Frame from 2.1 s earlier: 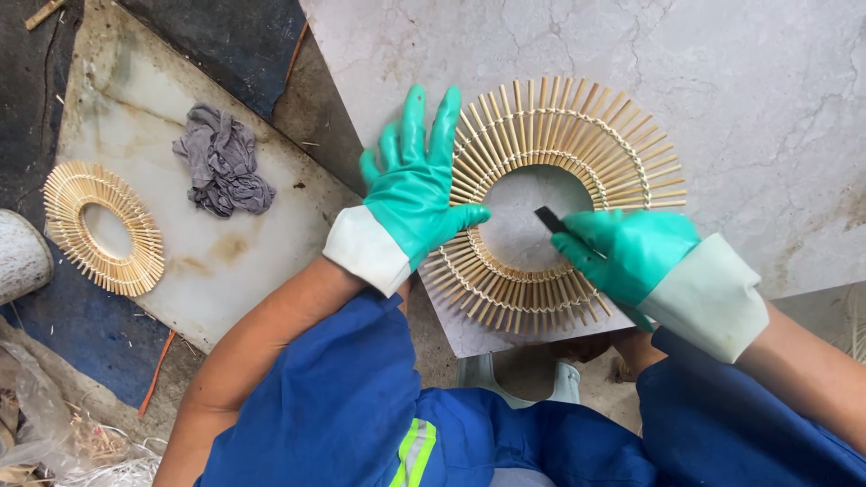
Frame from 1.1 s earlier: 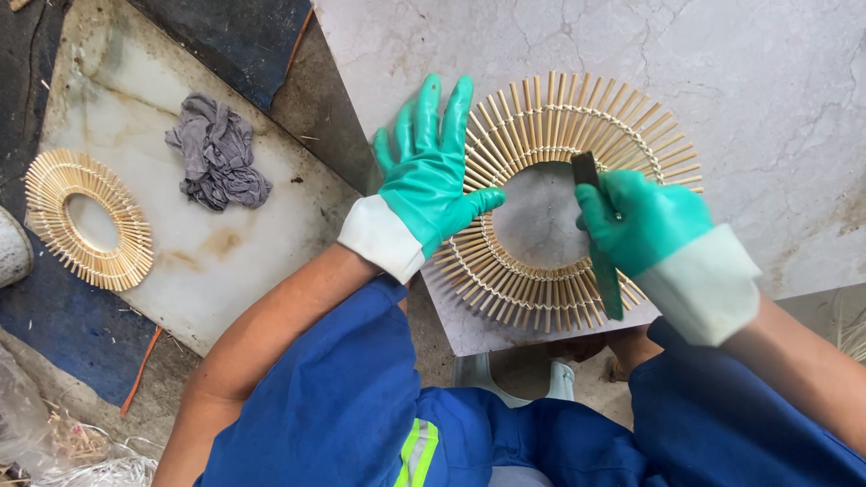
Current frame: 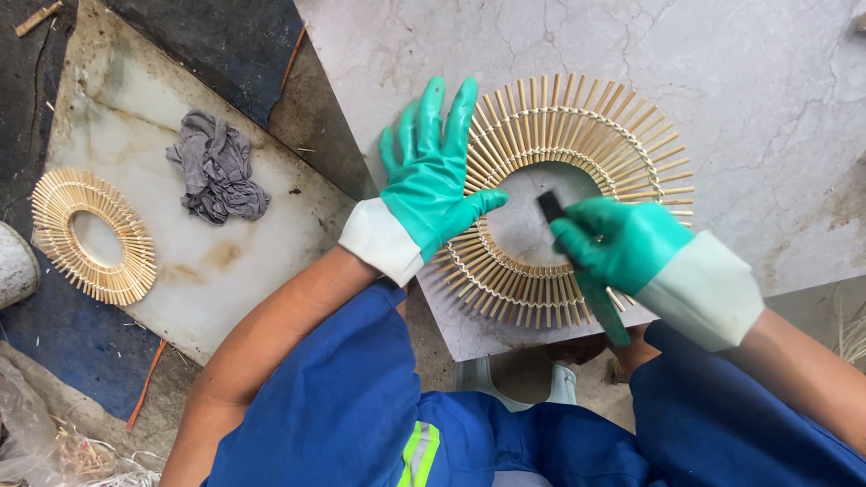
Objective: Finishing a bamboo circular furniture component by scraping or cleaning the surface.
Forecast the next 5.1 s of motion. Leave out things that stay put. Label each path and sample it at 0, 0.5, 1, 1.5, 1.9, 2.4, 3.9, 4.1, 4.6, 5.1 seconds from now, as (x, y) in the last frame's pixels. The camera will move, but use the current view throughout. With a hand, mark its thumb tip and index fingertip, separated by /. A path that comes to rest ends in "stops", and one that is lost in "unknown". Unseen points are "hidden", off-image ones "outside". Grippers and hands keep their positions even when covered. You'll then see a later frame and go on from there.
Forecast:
green-handled scraper: (585, 268) (601, 254) (604, 257) (592, 257) (545, 233) (576, 234) (571, 284) stops
left hand: (503, 205)/(467, 84) (480, 201)/(440, 90) (483, 192)/(440, 83) (486, 206)/(442, 92) (486, 202)/(442, 90) (487, 203)/(443, 89) (507, 175)/(525, 61) (503, 174)/(530, 72) (505, 173)/(512, 78) (501, 175)/(501, 81)
right hand: (556, 226)/(562, 227) (573, 228)/(580, 216) (590, 230)/(584, 215) (563, 229)/(571, 222) (528, 207)/(541, 217) (556, 202)/(565, 212) (542, 256)/(555, 252) (537, 253)/(550, 250) (538, 256)/(549, 247) (543, 252)/(555, 255)

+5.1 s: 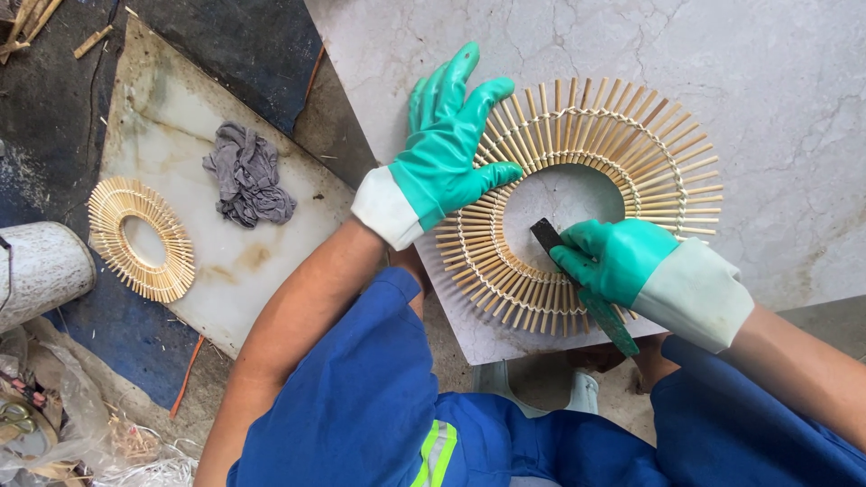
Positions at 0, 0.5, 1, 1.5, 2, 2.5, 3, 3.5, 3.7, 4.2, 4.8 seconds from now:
green-handled scraper: (585, 287) (580, 285) (581, 266) (563, 248) (569, 243) (591, 265) (571, 241) (580, 267) (580, 267) (575, 233) (595, 283)
left hand: (512, 179)/(508, 86) (513, 176)/(515, 86) (499, 193)/(484, 97) (499, 194)/(487, 103) (501, 194)/(482, 98) (486, 218)/(459, 115) (489, 218)/(469, 122) (501, 208)/(492, 101) (500, 207)/(493, 104) (500, 204)/(490, 102) (500, 204)/(484, 105)
right hand: (553, 256)/(568, 259) (550, 252)/(567, 256) (557, 245)/(571, 245) (549, 222)/(552, 237) (556, 208)/(558, 215) (565, 242)/(579, 237) (552, 215)/(561, 210) (561, 238)/(569, 234) (560, 239)/(571, 235) (559, 204)/(564, 201) (566, 255)/(583, 253)

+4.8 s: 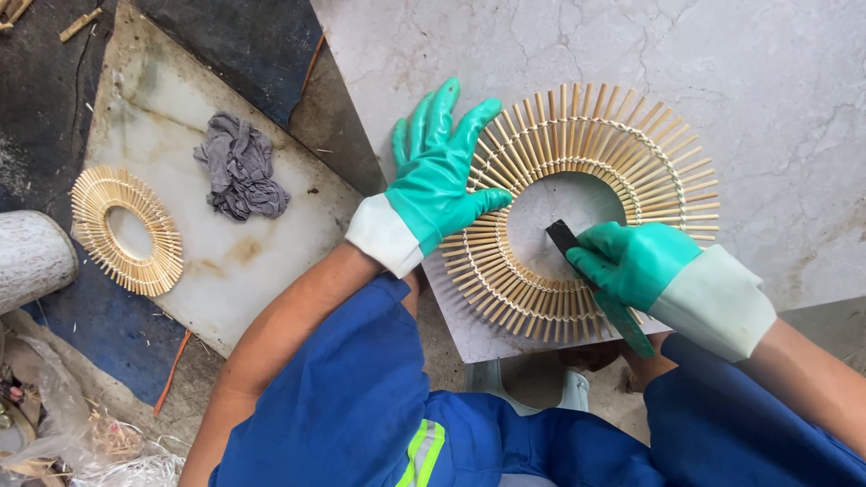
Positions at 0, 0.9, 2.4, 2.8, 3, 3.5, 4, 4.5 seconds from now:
bamboo spoke ring: (574, 215) (581, 208) (566, 163) (559, 148) (559, 143) (556, 146) (561, 170) (593, 264)
green-handled scraper: (601, 288) (614, 228) hidden (839, 166) stops
left hand: (505, 206)/(493, 104) (511, 199)/(476, 88) (473, 286)/(498, 271) (506, 123)/(511, 73) (532, 80)/(552, 60) (489, 148)/(484, 111) (492, 153)/(493, 127) (563, 183)/(571, 151)
right hand: (573, 259)/(588, 257) (604, 191)/(609, 206) unknown

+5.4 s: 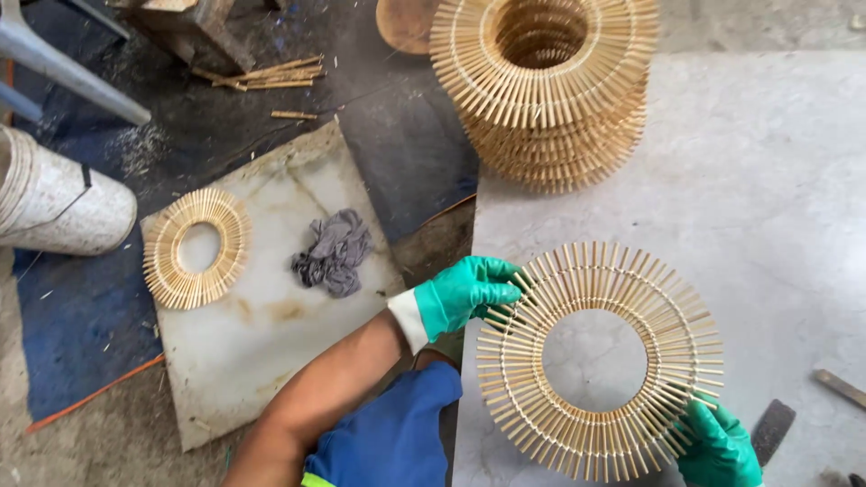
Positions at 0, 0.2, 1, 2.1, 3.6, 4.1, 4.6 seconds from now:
bamboo spoke ring: (598, 360) (595, 335) (376, 134) hidden (578, 309) hidden hidden
bamboo spoke ring: (198, 248) (198, 248) (198, 248) (198, 248) (432, 351) outside outside
left hand: (514, 291)/(528, 283) (501, 269)/(517, 257) (335, 200)/(327, 183) (529, 86)/(521, 41) outside/(435, 410) outside outside
right hand: (701, 408)/(686, 392) (734, 410)/(692, 379) (566, 437)/(546, 421) outside outside outside outside

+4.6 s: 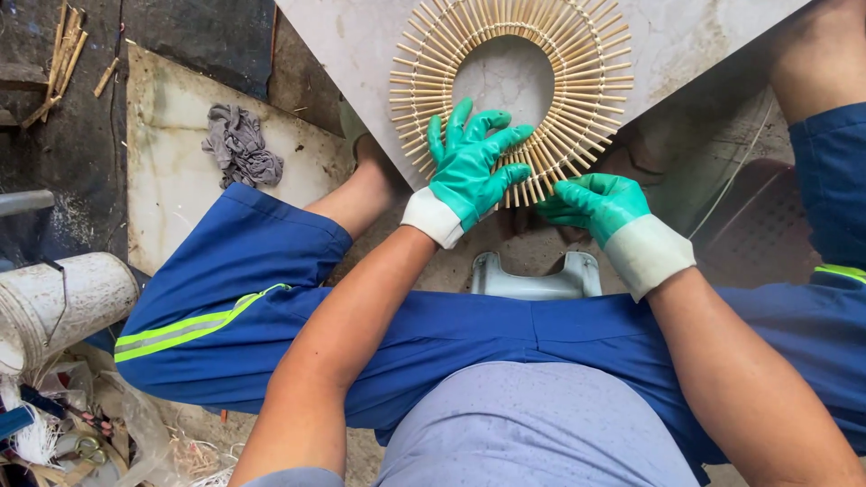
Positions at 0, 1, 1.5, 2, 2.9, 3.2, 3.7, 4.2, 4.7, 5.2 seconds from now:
bamboo spoke ring: (509, 84) (520, 93) (520, 100) (514, 99) (506, 104) (511, 102) (507, 99) (507, 98) (510, 102) (510, 94)

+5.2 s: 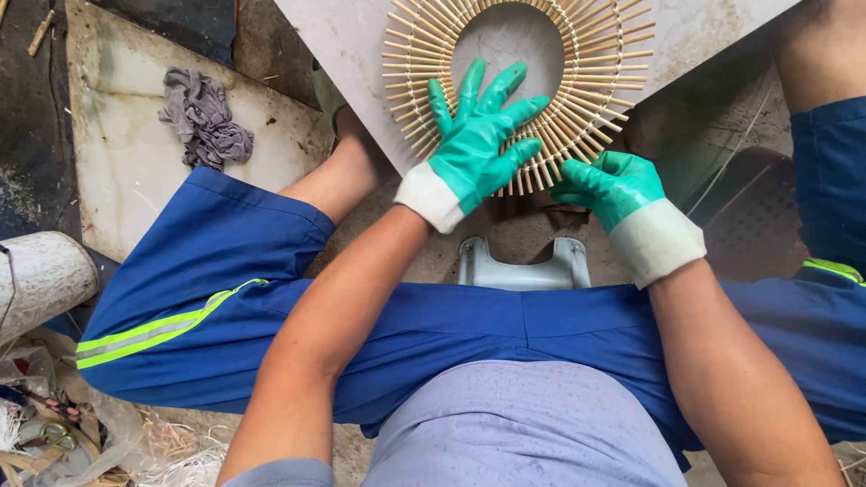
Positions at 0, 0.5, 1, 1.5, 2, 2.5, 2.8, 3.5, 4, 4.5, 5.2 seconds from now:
left hand: (524, 149)/(541, 110) (515, 155)/(526, 130) (534, 153)/(541, 111) (525, 147)/(541, 106) (519, 154)/(536, 125) (512, 165)/(527, 132) (540, 164)/(544, 118) (528, 162)/(537, 117) (524, 159)/(537, 118) (520, 159)/(534, 117) (537, 162)/(547, 118)

